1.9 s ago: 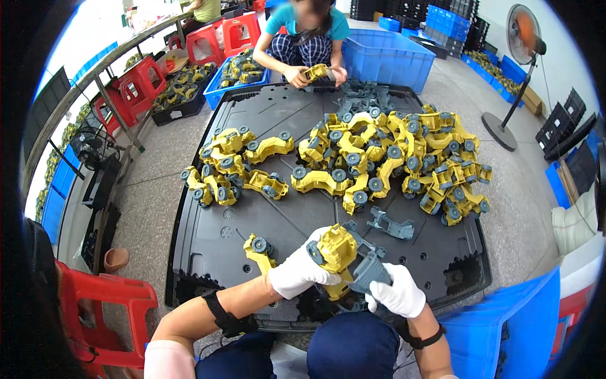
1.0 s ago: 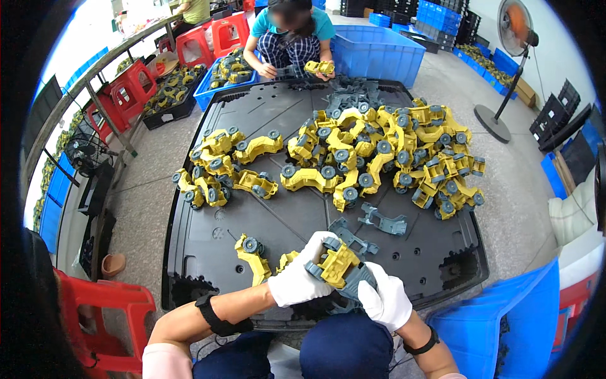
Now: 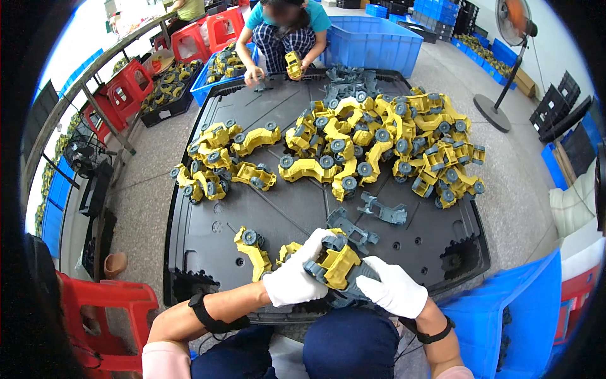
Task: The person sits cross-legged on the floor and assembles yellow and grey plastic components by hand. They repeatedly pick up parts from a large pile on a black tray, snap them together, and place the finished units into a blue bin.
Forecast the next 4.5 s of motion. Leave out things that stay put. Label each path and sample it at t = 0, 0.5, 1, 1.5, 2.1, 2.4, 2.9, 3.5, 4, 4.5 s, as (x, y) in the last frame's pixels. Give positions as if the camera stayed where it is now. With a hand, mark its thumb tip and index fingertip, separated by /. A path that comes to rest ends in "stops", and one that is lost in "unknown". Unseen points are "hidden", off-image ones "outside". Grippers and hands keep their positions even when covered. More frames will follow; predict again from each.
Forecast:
yellow toy truck body: (338, 264) (335, 255) (314, 238) hidden hidden hidden hidden hidden hidden hidden
grey plastic chassis part: (360, 283) (356, 266) (331, 243) hidden hidden hidden hidden hidden hidden hidden
yellow toy truck body: (289, 252) (289, 252) (289, 252) (289, 252) (289, 252) (317, 259) (299, 253) (282, 253) (293, 244) (294, 246)
grey plastic chassis part: (383, 210) (383, 210) (383, 210) (383, 210) (383, 210) (383, 210) (383, 210) (375, 206) (314, 273) (346, 250)
left hand: (330, 284)/(344, 242) (346, 290)/(341, 238) (326, 265)/(336, 230) (158, 349)/(159, 344) (178, 373)/(179, 369) (279, 261)/(282, 248) (302, 277)/(303, 230) (296, 264)/(297, 242) (308, 266)/(315, 242) (314, 270)/(313, 236)
right hand: (355, 280)/(359, 267) (356, 262)/(362, 242) (342, 216)/(328, 208) (402, 229)/(402, 221) (342, 248)/(335, 224) (345, 251)/(333, 234) (325, 268)/(341, 251) (378, 219)/(384, 197) (344, 290)/(331, 272) (345, 272)/(363, 229)

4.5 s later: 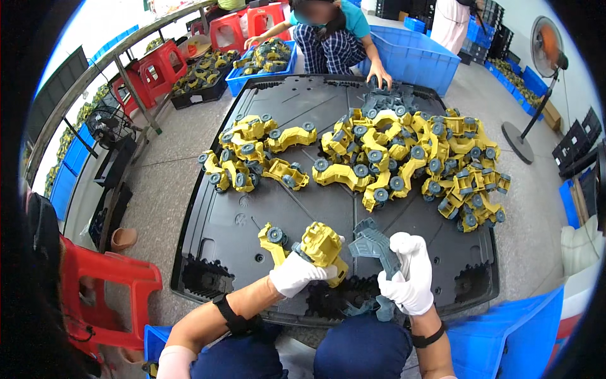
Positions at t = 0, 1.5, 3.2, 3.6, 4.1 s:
yellow toy truck body: (322, 250) (338, 256) hidden hidden hidden
grey plastic chassis part: (379, 261) (362, 273) hidden hidden hidden
yellow toy truck body: (274, 244) (274, 244) (274, 244) (274, 244) (274, 262)
grey plastic chassis part: (366, 228) (366, 228) (366, 228) (368, 234) (369, 248)
left hand: (338, 276)/(340, 242) (345, 265)/(348, 250) (169, 356)/(170, 340) outside (279, 246)/(280, 256)
right hand: (370, 282)/(394, 241) (354, 290)/(364, 256) (408, 248)/(409, 236) (366, 249)/(375, 236) (371, 257)/(369, 250)

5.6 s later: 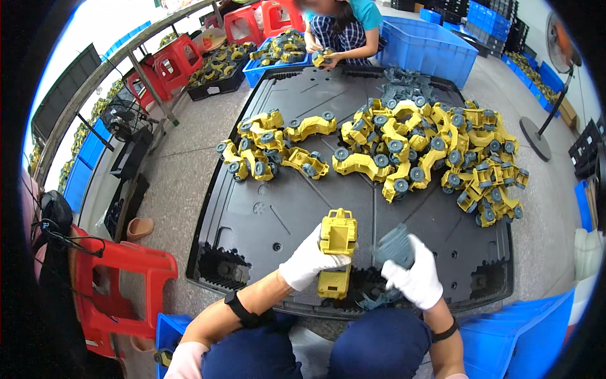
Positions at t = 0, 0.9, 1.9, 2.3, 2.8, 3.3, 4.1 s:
yellow toy truck body: (336, 251) (349, 243) (350, 248) (349, 248) (361, 255) (318, 237) hidden
grey plastic chassis part: (393, 251) (371, 264) (366, 272) (361, 270) (374, 263) (323, 246) hidden
left hand: (351, 264)/(348, 230) (353, 253)/(343, 219) (363, 264)/(338, 223) (362, 267)/(341, 225) (357, 275)/(349, 226) (323, 252)/(323, 227) (174, 339)/(173, 339)
right hand: (376, 264)/(382, 252) (365, 266)/(364, 269) (363, 275)/(349, 267) (357, 270)/(347, 267) (377, 258)/(382, 226) (358, 231)/(354, 213) (411, 218)/(413, 203)

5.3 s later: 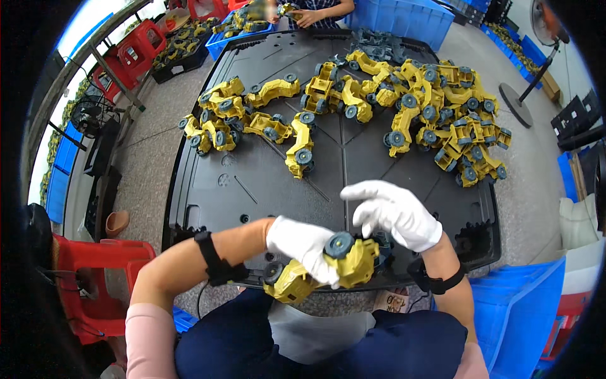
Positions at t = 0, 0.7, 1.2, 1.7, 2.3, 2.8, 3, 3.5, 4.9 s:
yellow toy truck body: (320, 268) (311, 248) (333, 248) (333, 237) (333, 234) (339, 238) (340, 238) (329, 214) hidden
grey plastic chassis part: (382, 248) (385, 243) (352, 230) (359, 243) (358, 244) (356, 252) (353, 248) (342, 210) hidden
grey plastic chassis part: hidden (357, 270) hidden hidden hidden hidden hidden hidden (394, 242)
left hand: (328, 286)/(355, 263) (309, 253)/(328, 234) (335, 261)/(347, 232) (331, 263)/(338, 215) (330, 263)/(333, 212) (333, 271)/(342, 220) (335, 273)/(345, 219) (334, 243)/(349, 201) (288, 167)/(301, 160)
right hand: (377, 218)/(358, 199) (392, 230)/(386, 217) (352, 242)/(358, 208) (351, 256)/(364, 216) (351, 260)/(362, 219) (343, 269)/(360, 223) (342, 264)/(360, 216) (338, 215)/(347, 174) (395, 240)/(390, 209)

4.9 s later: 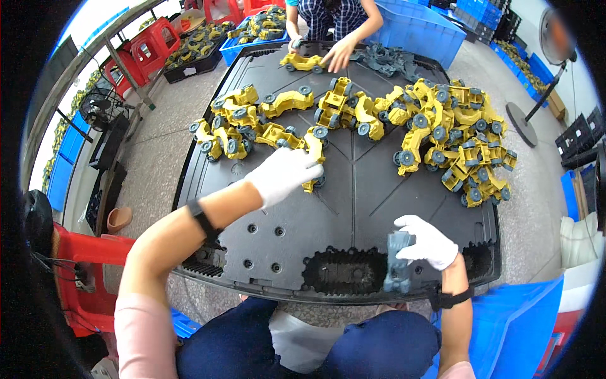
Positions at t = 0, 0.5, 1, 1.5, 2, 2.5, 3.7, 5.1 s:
yellow toy truck body: (313, 159) (325, 196) (348, 225) (355, 227) (365, 229) (374, 232) (293, 230) hidden
grey plastic chassis part: (399, 260) (421, 219) (392, 235) (390, 245) (386, 251) (392, 259) (307, 208) hidden
left hand: (300, 180)/(314, 174) (316, 194)/(320, 186) (355, 230)/(365, 215) (359, 253)/(365, 208) (378, 256)/(373, 215) (383, 251)/(378, 212) (300, 230)/(304, 215) unknown
right hand: (401, 258)/(397, 227) (411, 237)/(433, 207) (384, 247)/(405, 215) (377, 260)/(401, 223) (371, 267)/(405, 224) (376, 275)/(412, 229) (404, 225)/(408, 193) (455, 369)/(454, 366)

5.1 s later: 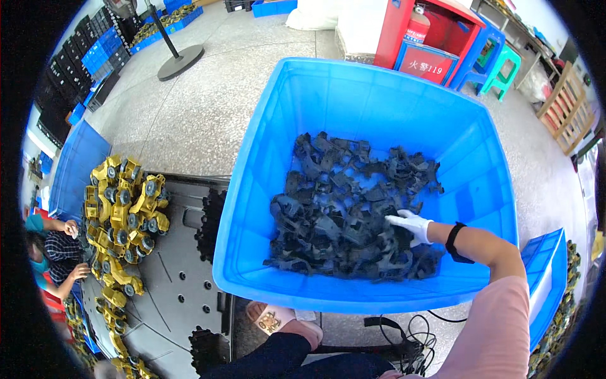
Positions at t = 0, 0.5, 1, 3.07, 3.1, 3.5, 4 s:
bunch of grey plastic parts: (350, 232) (333, 224) (313, 218) (109, 284) (108, 292) (167, 341) (185, 344)
right hand: (384, 227)/(390, 214) (355, 220)/(363, 217) (325, 232)/(324, 218) (99, 344)/(90, 317) (108, 352)/(99, 327) (176, 367)/(162, 354) (182, 345)/(172, 329)

